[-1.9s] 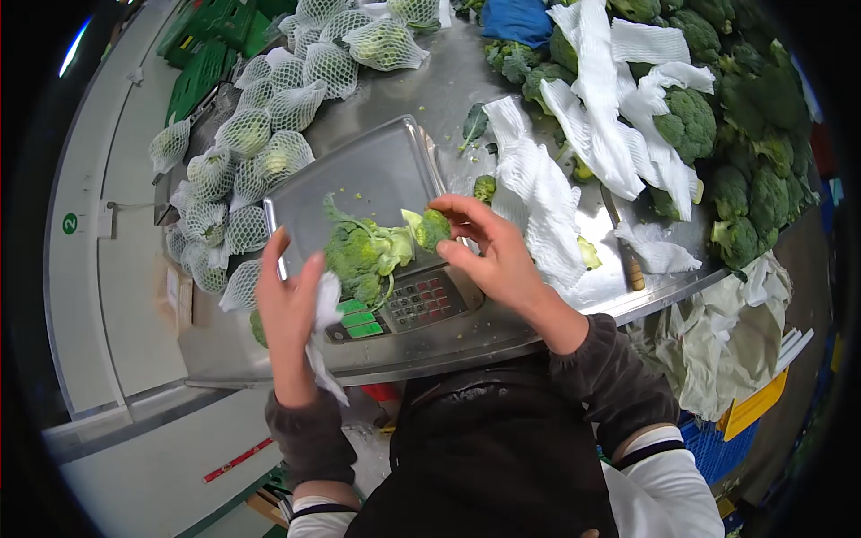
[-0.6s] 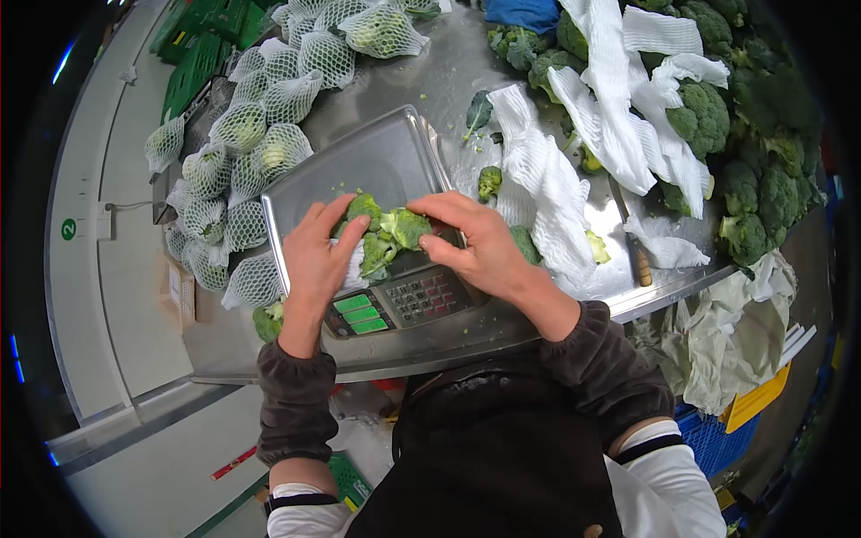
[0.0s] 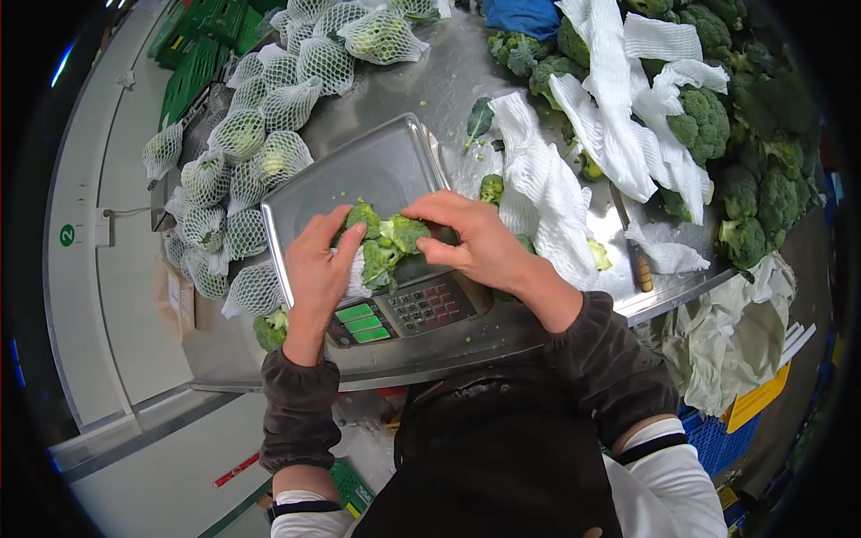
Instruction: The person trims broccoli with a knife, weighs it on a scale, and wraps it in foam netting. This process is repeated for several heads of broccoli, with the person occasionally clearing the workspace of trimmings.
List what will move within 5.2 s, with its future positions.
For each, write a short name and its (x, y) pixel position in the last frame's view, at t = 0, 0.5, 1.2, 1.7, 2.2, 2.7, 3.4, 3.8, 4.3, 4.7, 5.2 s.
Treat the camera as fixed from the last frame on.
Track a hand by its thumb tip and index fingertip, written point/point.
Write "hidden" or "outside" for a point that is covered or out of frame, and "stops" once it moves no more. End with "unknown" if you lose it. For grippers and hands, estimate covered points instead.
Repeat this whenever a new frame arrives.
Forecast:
leafy broccoli pieces: (381, 241) (377, 246) (367, 251) (357, 243) (371, 253) (385, 247) (373, 252) (373, 252) (373, 252) (373, 252) (359, 255)
white foam net sleeve: (357, 274) (360, 279) (357, 292) (347, 278) (380, 296) (384, 273) (334, 353) (474, 370) (574, 333) (413, 346) (376, 316)
left hand: (357, 231)/(349, 212) (362, 233)/(351, 215) (350, 252)/(345, 221) (336, 236)/(326, 218) (370, 248)/(357, 220) (362, 234)/(360, 216) (273, 313)/(297, 275) (454, 306)/(484, 300) (450, 337)/(450, 318) (364, 326)/(397, 324) (317, 281)/(343, 262)
right hand: (429, 243)/(413, 210) (407, 252)/(384, 225) (391, 269)/(383, 239) (377, 252)/(372, 224) (349, 253)/(340, 217) (350, 175)/(365, 206) (341, 361)/(324, 274) (495, 272)/(495, 252) (512, 272)/(525, 253) (450, 289)/(428, 291) (401, 266)/(397, 255)

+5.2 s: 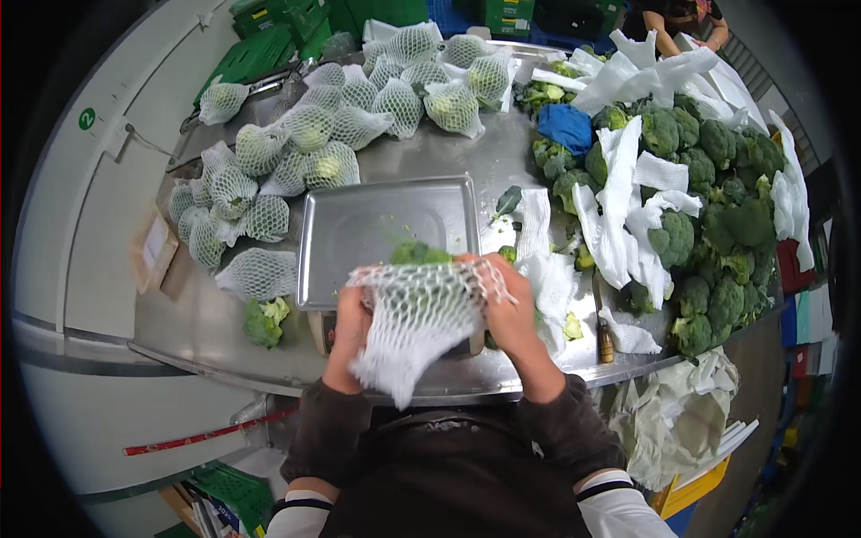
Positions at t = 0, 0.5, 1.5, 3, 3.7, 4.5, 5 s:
leafy broccoli pieces: (421, 261) (414, 336) (350, 100) hidden hidden hidden hidden
white foam net sleeve: (417, 316) (411, 344) (349, 101) hidden hidden hidden hidden
large broccoli head: (673, 237) (673, 237) (673, 237) (462, 245) (414, 250) (414, 250) (407, 249)
white foam net sleeve: (618, 202) (618, 202) (618, 202) (618, 202) (521, 212) (396, 261) (411, 319)
left hand: (361, 275)/(388, 269) (365, 321)/(389, 303) (327, 120)/(339, 116) (453, 246)/(433, 211) (415, 234)/(398, 197) (368, 241)/(371, 235) (417, 291)/(395, 213)
right hand: (476, 270)/(463, 267) (478, 307)/(455, 316) (574, 253)/(578, 239) (502, 313)/(531, 269) (523, 286)/(539, 261) (587, 339)/(593, 327) (600, 343)/(614, 325)

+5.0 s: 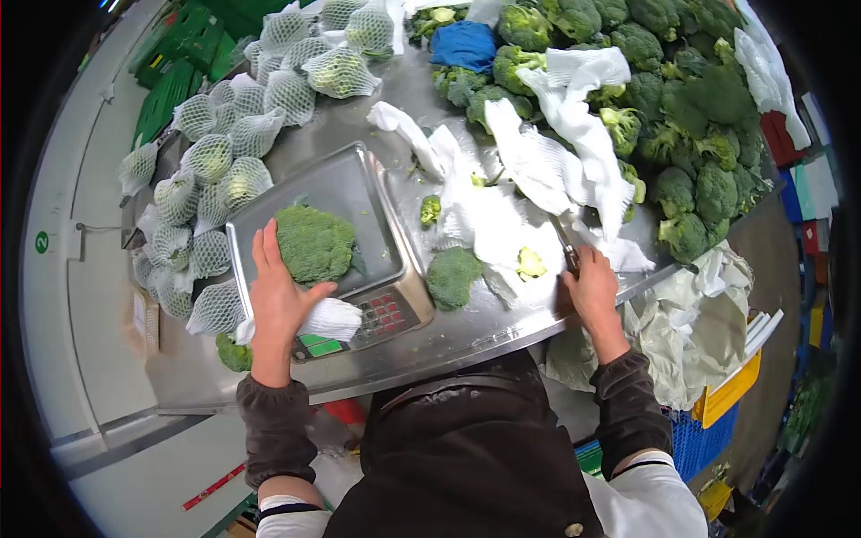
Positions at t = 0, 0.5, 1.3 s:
large broccoli head: (313, 243) (298, 263) (330, 245)
white foam net sleeve: (323, 319) (279, 329) (307, 293)
wooden-handled knife: (568, 250) (565, 270) (405, 272)
left hand: (326, 286)/(269, 222) (256, 280)/(279, 274) (289, 245)/(310, 254)
right hand: (569, 273)/(580, 249) (570, 293)/(561, 283) (421, 293)/(431, 280)

